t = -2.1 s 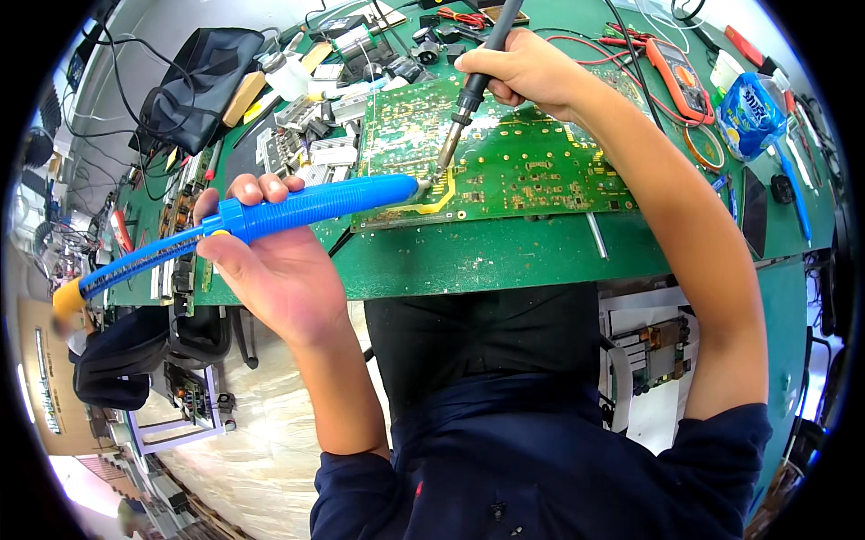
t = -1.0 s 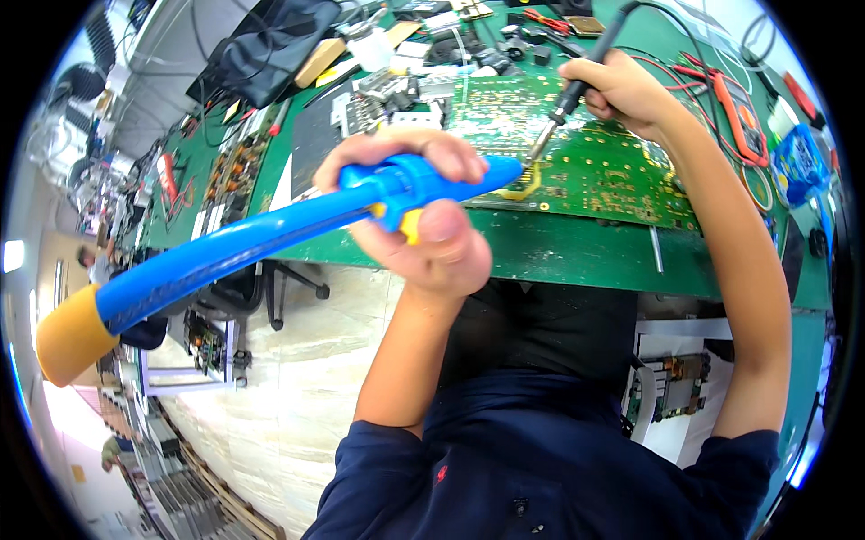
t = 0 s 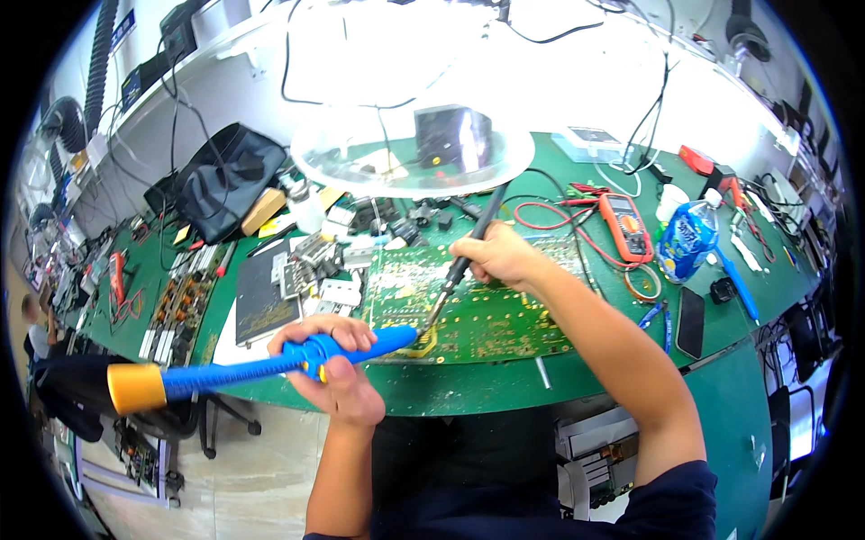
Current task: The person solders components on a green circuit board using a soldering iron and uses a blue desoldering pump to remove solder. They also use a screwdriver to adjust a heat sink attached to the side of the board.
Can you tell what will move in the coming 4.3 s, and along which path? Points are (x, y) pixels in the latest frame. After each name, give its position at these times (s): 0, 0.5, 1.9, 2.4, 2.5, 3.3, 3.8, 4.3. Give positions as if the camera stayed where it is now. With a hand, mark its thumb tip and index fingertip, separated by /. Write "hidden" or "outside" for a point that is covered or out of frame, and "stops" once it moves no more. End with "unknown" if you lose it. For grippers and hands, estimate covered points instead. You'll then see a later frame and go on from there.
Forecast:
blue desoldering pump with yellow cap: (305, 356) (315, 370) (243, 399) (240, 416) (242, 420) (231, 433) (226, 426) (223, 427)
black-handled soldering iron: (464, 262) (463, 258) (460, 256) (467, 250) (469, 253) (491, 259) (487, 255) (479, 268)
left hand: (336, 368)/(305, 322) (347, 387)/(316, 342) (268, 396)/(249, 385) (261, 410)/(235, 402) (264, 414)/(239, 407) (282, 431)/(261, 431) stops
right hand: (452, 248)/(465, 261) (448, 249)/(459, 260) (449, 237)/(462, 256) (464, 212)/(467, 240) (466, 213)/(467, 241) (483, 215)/(483, 244) (482, 209)/(477, 241) (472, 223)/(472, 252)

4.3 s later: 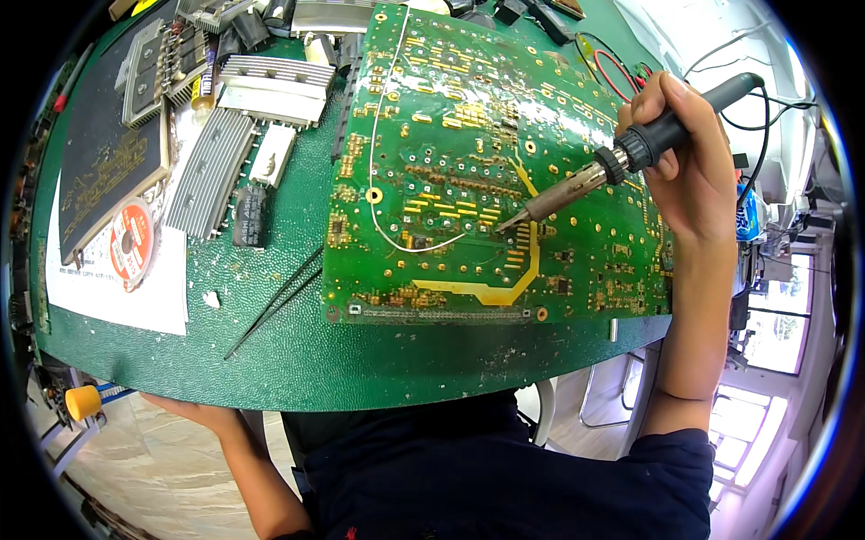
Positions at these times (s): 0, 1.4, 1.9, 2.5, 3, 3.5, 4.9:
blue desoldering pump with yellow cap: (104, 396) (125, 379) (154, 369) (150, 356) (148, 359) (145, 373) (143, 392)
black-handled soldering iron: (641, 146) (628, 138) (648, 89) (751, 192) (766, 184) hidden hidden
left hand: (183, 357)/(141, 363) (183, 351)/(149, 355) (179, 341)/(147, 342) (177, 320)/(147, 321) (171, 317)/(146, 319) (172, 332)/(144, 336) (171, 350)/(139, 361)
right hand: (676, 74)/(636, 109) (658, 77)/(624, 121) (682, 52)/(648, 73) (783, 194)/(748, 175) (774, 180)/(764, 170) (689, 20)/(667, 12) (589, 88)/(566, 63)

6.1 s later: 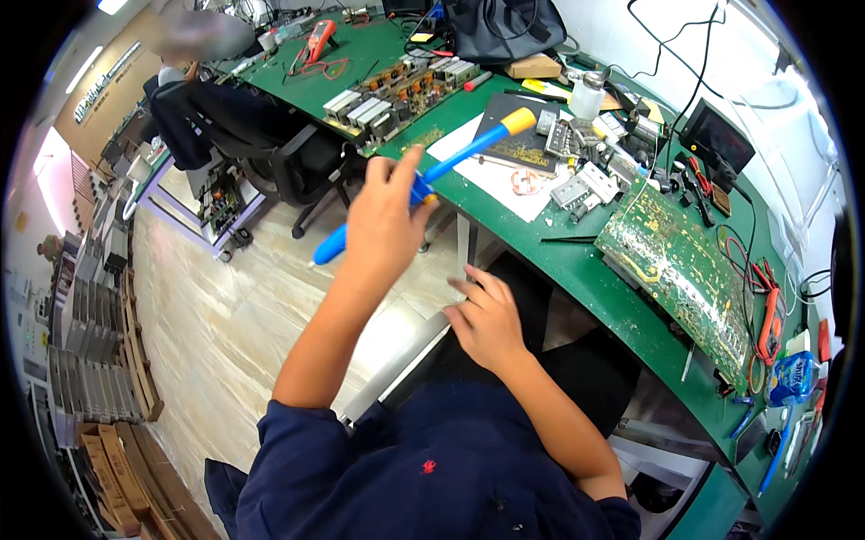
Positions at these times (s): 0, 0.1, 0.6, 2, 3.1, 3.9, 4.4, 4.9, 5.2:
blue desoldering pump with yellow cap: (422, 186) (458, 173) (503, 123) (521, 122) stops
large green circuit board with heat sink: (680, 273) (680, 273) (680, 273) (681, 268) (739, 256) (727, 278) (716, 296) (715, 296) (722, 286)
thin silver metal rod: (688, 363) (688, 363) (688, 363) (688, 363) (710, 349) (746, 357) (747, 356) (754, 352) (757, 350)
left hand: (426, 202)/(418, 148) (466, 193)/(459, 135) (506, 141)/(496, 100) (608, 234)/(603, 219) (709, 223)/(685, 222) (694, 267)/(674, 268) (671, 295)/(663, 290) (673, 289)/(665, 283) (686, 279)/(672, 277)
right hand: (450, 311)/(458, 308) (472, 310)/(484, 276) (622, 394)/(644, 356) (705, 336)/(719, 326) (689, 360)/(693, 360) (734, 372)/(738, 368) (731, 362)/(737, 360) (744, 346)/(742, 345) (742, 347)/(739, 350)

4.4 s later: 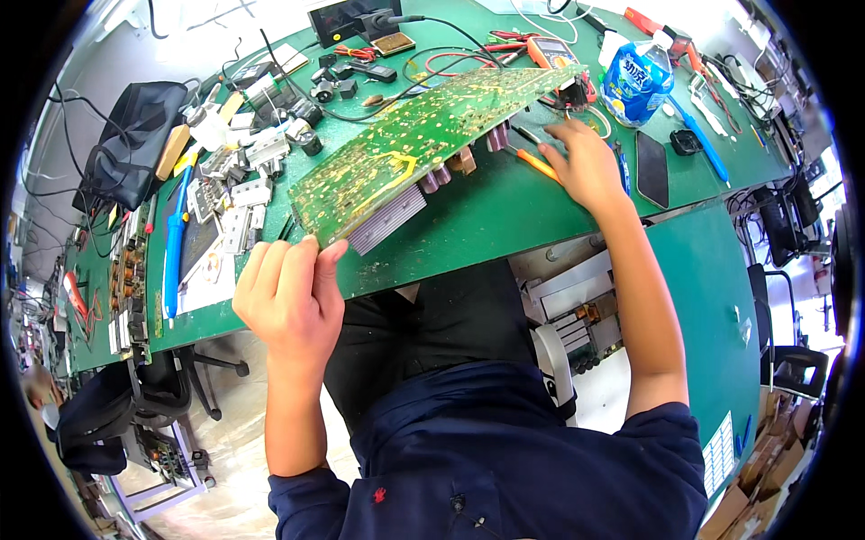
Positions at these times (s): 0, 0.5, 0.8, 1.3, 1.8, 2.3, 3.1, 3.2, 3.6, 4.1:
large green circuit board with heat sink: (426, 138) (429, 139) (417, 129) (374, 142) (352, 156) (371, 156) (366, 159) (362, 158) (366, 152) (370, 158)
orange-handled screwdriver: (538, 165) (538, 165) (538, 165) (511, 170) (423, 233) (389, 222) (414, 232) (420, 230) (426, 214) (441, 208)
thin silver metal rod: (530, 136) (533, 124) (536, 117) (565, 148) stops
left hand: (329, 238)/(311, 250) (325, 230)/(304, 243) (319, 211)/(298, 234) (315, 212)/(290, 242) (314, 211)/(290, 241) (325, 213)/(298, 242) (325, 204)/(293, 244) (322, 202)/(290, 242) (321, 201)/(291, 238) (330, 209)/(297, 246)
right hand: (542, 146)/(547, 136) (536, 120)/(537, 120) (538, 121)/(542, 125) (540, 164)/(547, 144) (556, 212)/(545, 187) (524, 217)/(513, 197) (535, 247)/(518, 232) (534, 246)/(526, 234) (523, 245)/(515, 240) (508, 238)/(508, 216)

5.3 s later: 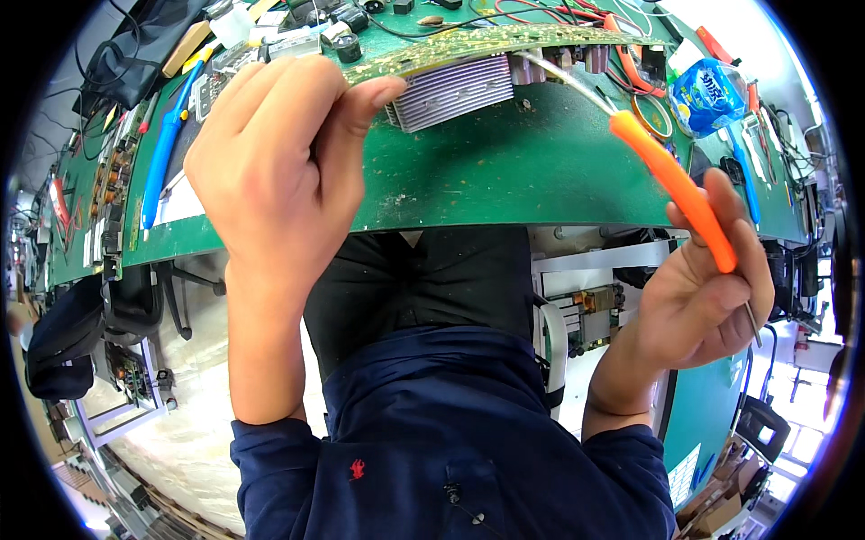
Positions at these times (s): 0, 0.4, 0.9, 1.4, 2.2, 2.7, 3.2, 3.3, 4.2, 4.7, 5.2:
large green circuit board with heat sink: (487, 45) (486, 61) (481, 60) (487, 65) (421, 93) (343, 139) (266, 216) (218, 206) (476, 180) (612, 59) (525, 204)
orange-handled screwdriver: (672, 178) (723, 167) (524, 57) (494, 23) (403, 17) outside outside outside outside outside (663, 14)
left hand: (373, 79)/(332, 106) (414, 132)/(354, 163) (443, 175)/(401, 178) (360, 158)/(331, 130) (279, 207)/(282, 193) (204, 270)/(202, 256) (146, 349)/(131, 323) (111, 356)/(95, 320) unknown
right hand: (745, 312)/(738, 207) (754, 281)/(748, 187) (529, 135)/(537, 96) (495, 101)/(511, 75) (424, 117)/(445, 81) (340, 119)/(371, 76) (308, 176)/(356, 113) (348, 98)/(401, 61) (617, 130)/(608, 118) (655, 101)/(628, 94) (682, 161)/(647, 100)

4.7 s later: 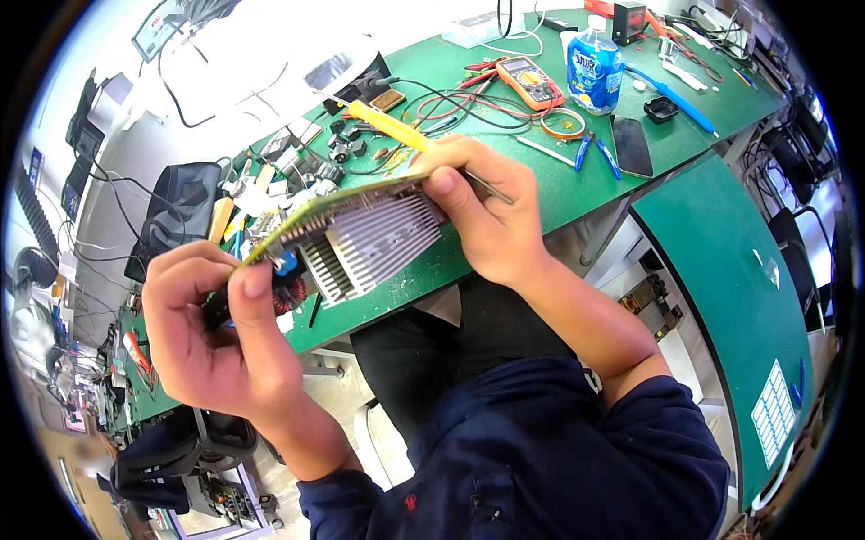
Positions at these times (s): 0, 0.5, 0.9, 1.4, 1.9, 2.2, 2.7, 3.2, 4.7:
large green circuit board with heat sink: (349, 213) (347, 253) (333, 268) (338, 258) (339, 257) (324, 272) (366, 275) (387, 290) (375, 306)
orange-handled screwdriver: (392, 128) (401, 136) (519, 115) (484, 82) (481, 72) (581, 77) (578, 255) (607, 329) (561, 396)
left hand: (249, 252)/(220, 273) (297, 290)/(251, 304) (309, 294)/(258, 310) (308, 284)/(255, 302) (306, 284)/(259, 302) (298, 297)/(251, 316) (282, 362)/(252, 356) (305, 401)/(273, 392) (321, 383)/(279, 375)
right hand: (418, 179)/(415, 181) (446, 190)/(424, 176) (427, 345)/(463, 170) (416, 301)/(430, 178) (417, 306)/(425, 177) (444, 335)/(478, 149) (634, 325)/(609, 270) (690, 365)/(668, 317) (650, 441)/(646, 419)

